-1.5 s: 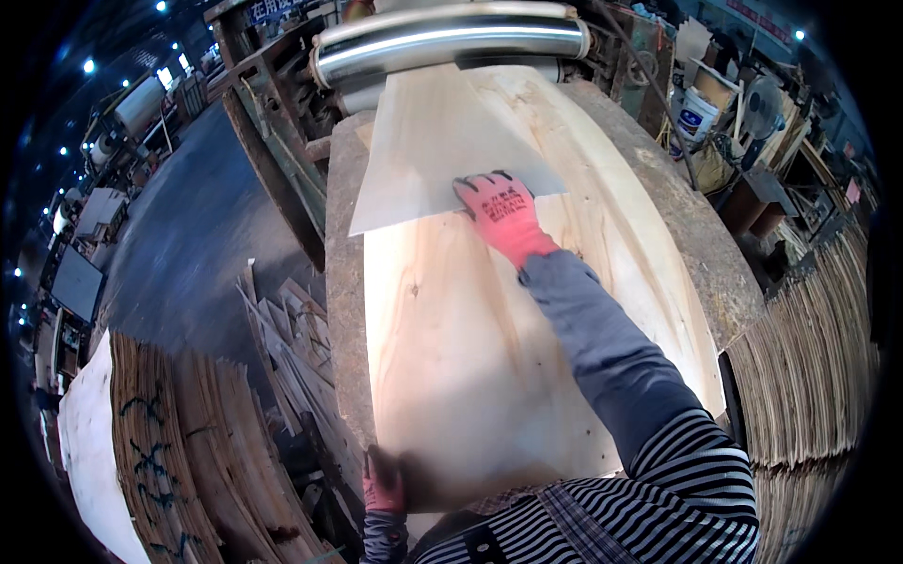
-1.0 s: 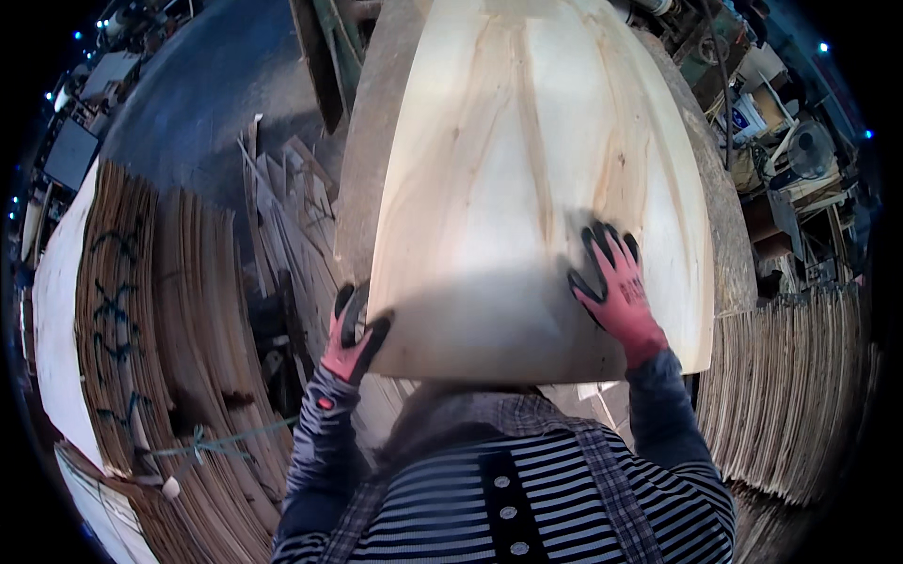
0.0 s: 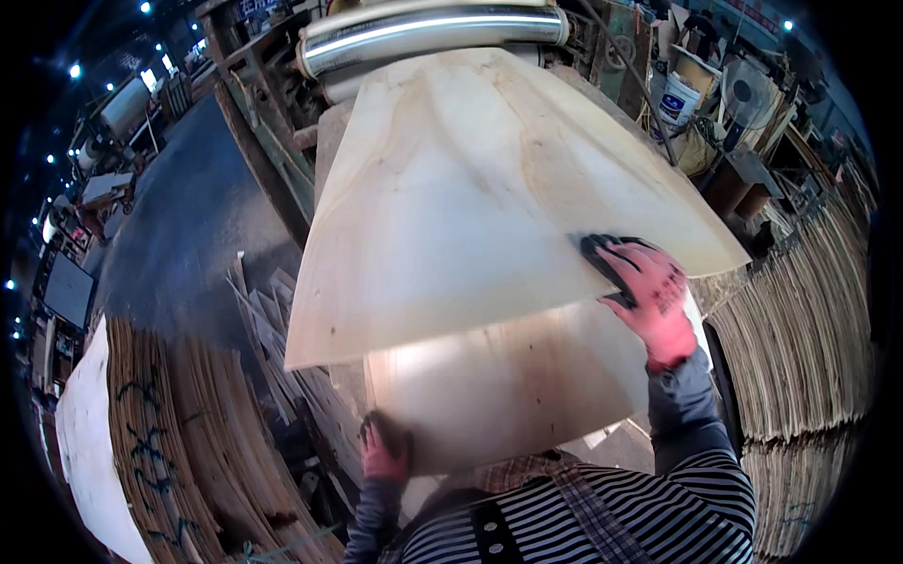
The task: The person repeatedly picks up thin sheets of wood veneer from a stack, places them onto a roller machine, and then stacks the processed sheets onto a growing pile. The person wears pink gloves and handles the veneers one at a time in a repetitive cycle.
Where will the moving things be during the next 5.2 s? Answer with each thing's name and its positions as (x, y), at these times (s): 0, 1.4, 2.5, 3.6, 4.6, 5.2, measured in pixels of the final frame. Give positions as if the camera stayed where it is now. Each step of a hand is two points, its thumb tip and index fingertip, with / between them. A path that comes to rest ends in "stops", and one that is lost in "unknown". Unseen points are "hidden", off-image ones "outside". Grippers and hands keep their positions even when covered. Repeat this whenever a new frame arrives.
pale wood veneer sheet: (508, 388) (505, 290) (390, 101) hidden hidden hidden
pale wood veneer sheet: hidden hidden (484, 274) (448, 153) hidden hidden
pale wood veneer sheet: hidden hidden hidden (489, 325) (516, 332) (430, 198)
left hand: (405, 440)/(368, 419) (415, 431)/(393, 409) (402, 411)/(407, 397) (394, 430)/(376, 408) (461, 456)/(468, 422) (393, 418)/(365, 394)
right hand: (602, 303)/(602, 250) (647, 421)/(666, 371) (562, 440)/(560, 391) (506, 242)/(505, 206) (657, 443)/(665, 400) (523, 290)/(517, 248)

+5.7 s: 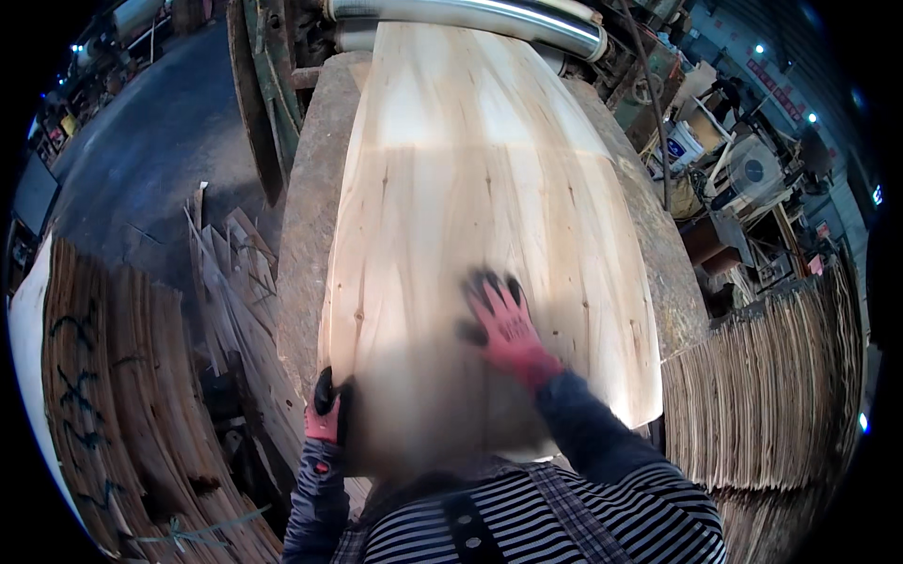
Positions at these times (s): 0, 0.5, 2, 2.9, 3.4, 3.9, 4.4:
pale wood veneer sheet: (487, 275) (524, 311) (454, 111) hidden hidden hidden hidden
pale wood veneer sheet: hidden (352, 353) (473, 289) (457, 325) (500, 296) (489, 220) (507, 105)
left hand: (339, 395)/(325, 374) (436, 440)/(444, 402) (355, 398)/(322, 364) (337, 370)/(360, 339) (390, 383)/(335, 325) (342, 381)/(318, 345) (339, 379)/(334, 368)
right hand: (467, 339)/(476, 293) (595, 458)/(595, 431) (490, 333)/(500, 284) (500, 472)/(516, 426) (493, 481)/(504, 432) (530, 367)/(543, 315) (451, 246)/(459, 200)

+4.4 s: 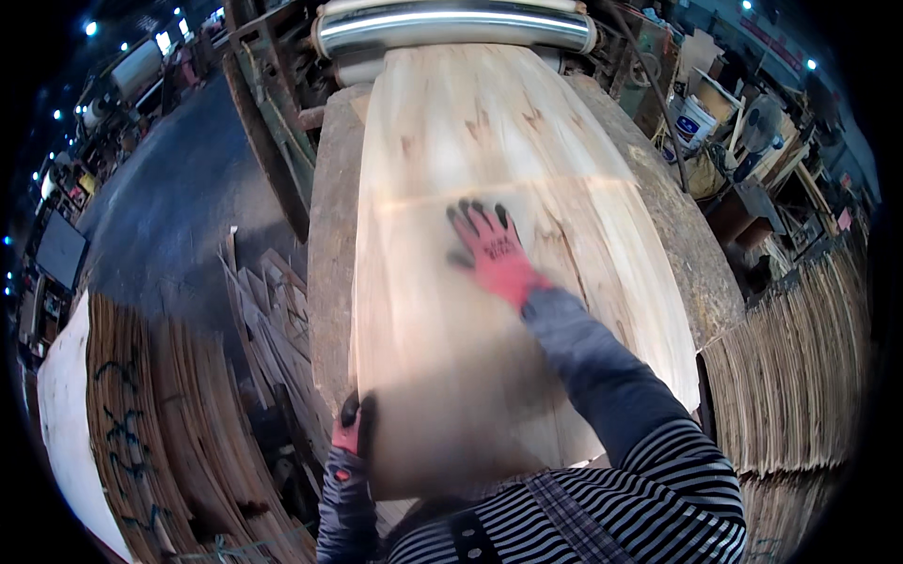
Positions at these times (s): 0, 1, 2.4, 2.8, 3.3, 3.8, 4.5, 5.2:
pale wood veneer sheet: (494, 317) (497, 340) hidden hidden hidden hidden hidden hidden
pale wood veneer sheet: hidden hidden (489, 352) (502, 300) (485, 224) (474, 112) hidden hidden
pale wood veneer sheet: hidden hidden (345, 366) (345, 366) (345, 366) (345, 366) (453, 444) (469, 240)
left hand: (369, 403)/(366, 393) (388, 447)/(372, 412) (425, 409)/(420, 373) (415, 410)/(379, 360) (405, 413)/(389, 388) (390, 401)/(381, 378) (473, 482)/(447, 421) (415, 429)/(376, 402)
right hand: (458, 266)/(459, 221) (598, 485)/(601, 455) (573, 477)/(592, 432) (548, 488)/(557, 443) (536, 374)/(531, 330) (464, 301)/(468, 254) (614, 492)/(616, 456) (466, 402)/(448, 365)

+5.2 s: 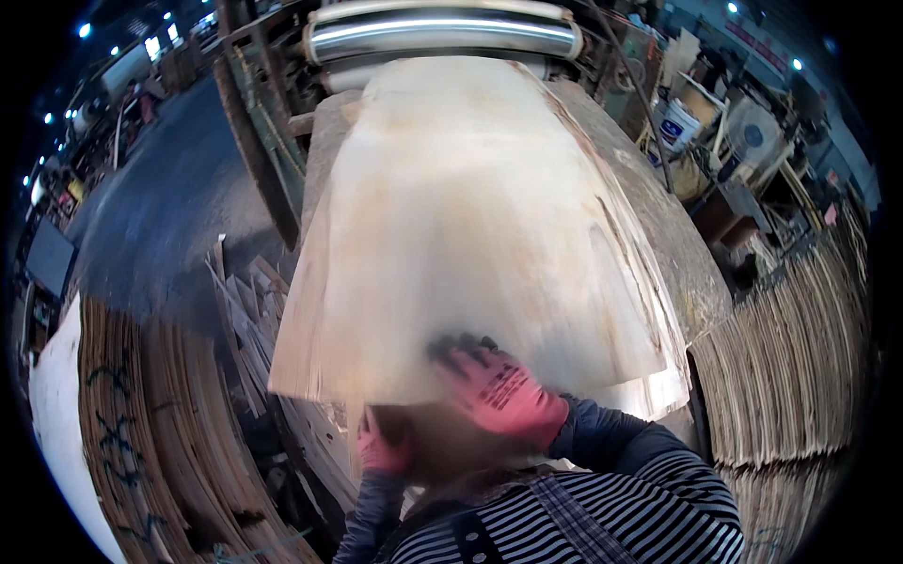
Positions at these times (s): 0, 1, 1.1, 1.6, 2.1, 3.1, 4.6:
pale wood veneer sheet: (473, 233) (551, 330) (578, 357) (496, 157) (454, 164) hidden hidden
pale wood veneer sheet: (451, 437) (451, 437) (451, 437) (451, 437) (451, 437) (475, 151) hidden
pale wood veneer sheet: hidden hidden hidden hidden hidden (485, 343) (520, 200)
left hand: (413, 429)/(373, 403) (389, 405)/(360, 380) (389, 401)/(360, 376) (393, 405)/(365, 377) (394, 399)/(373, 375) (356, 411)/(343, 396) (451, 325)/(454, 319)
right hand: (465, 398)/(447, 361) (469, 494)/(443, 456) (457, 496)/(426, 458) (423, 255)/(408, 235) (480, 380)/(476, 324) (530, 232)/(521, 201) (654, 272)/(643, 245)

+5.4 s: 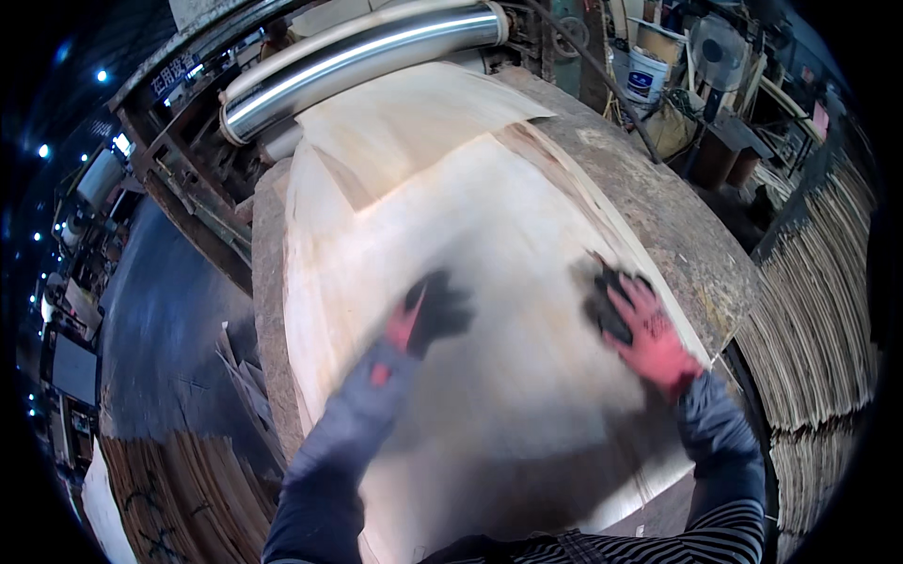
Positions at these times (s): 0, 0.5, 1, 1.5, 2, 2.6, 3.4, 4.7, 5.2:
pale wood veneer sheet: (494, 331) (473, 360) (445, 413) (435, 451) (513, 405) (404, 285) (406, 220) hidden hidden
pale wood veneer sheet: hidden hidden hidden hidden (388, 549) (388, 549) (388, 549) (306, 212) (278, 161)
left hand: (432, 284)/(441, 277) (374, 509)/(347, 486) (367, 489)/(330, 467) outside (379, 543)/(345, 519) (354, 546)/(345, 527) (343, 540)/(338, 522) (255, 309)/(244, 278) (376, 518)/(331, 489)
right hand: (612, 336)/(617, 290) (547, 533)/(557, 494) (525, 549)/(525, 518) (543, 546)/(534, 515) (738, 472)/(761, 436) (476, 411)/(456, 385) (462, 316)/(471, 261) (444, 257)/(416, 237) (503, 396)/(484, 353)

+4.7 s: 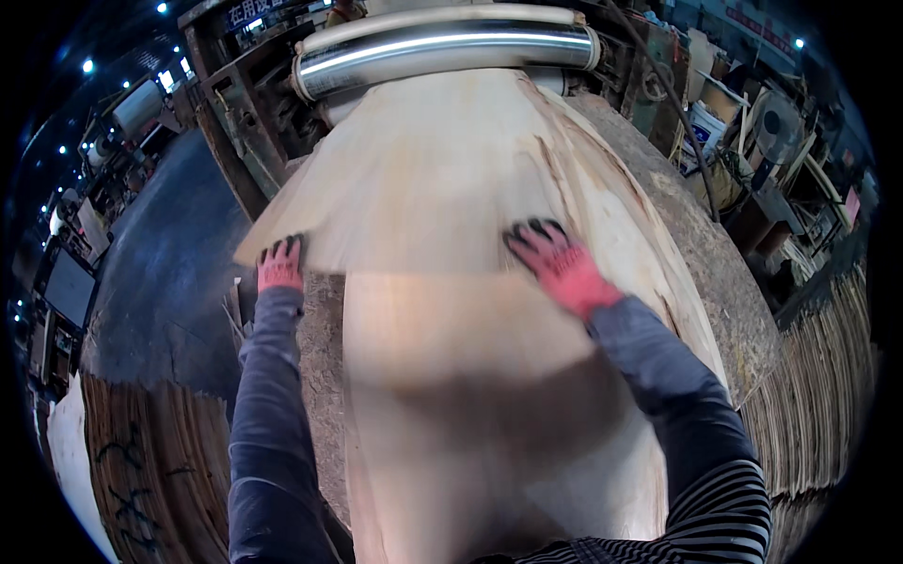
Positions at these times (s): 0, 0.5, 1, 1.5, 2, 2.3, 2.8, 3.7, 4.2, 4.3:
pale wood veneer sheet: (423, 183) (395, 120) hidden hidden hidden hidden hidden hidden hidden hidden
pale wood veneer sheet: (501, 374) (501, 374) (498, 441) outside (511, 229) (515, 169) hidden hidden hidden hidden
pale wood veneer sheet: hidden hidden hidden hidden (510, 398) (510, 398) (510, 398) (512, 427) (529, 397) (536, 368)
left hand: (300, 276)/(296, 239) (398, 525)/(356, 489) (376, 494)/(347, 460) outside/(309, 539) (282, 302)/(318, 290) (303, 394)/(307, 369) (395, 528)/(361, 495) (364, 560)/(394, 537) outside outside
right hand: (539, 268)/(516, 241) (574, 416)/(571, 371) (582, 552)/(601, 517) outside (586, 337)/(580, 296) (528, 255)/(531, 217) (587, 499)/(601, 460) outside/(607, 524) (579, 561)/(605, 527) (595, 549)/(617, 525)

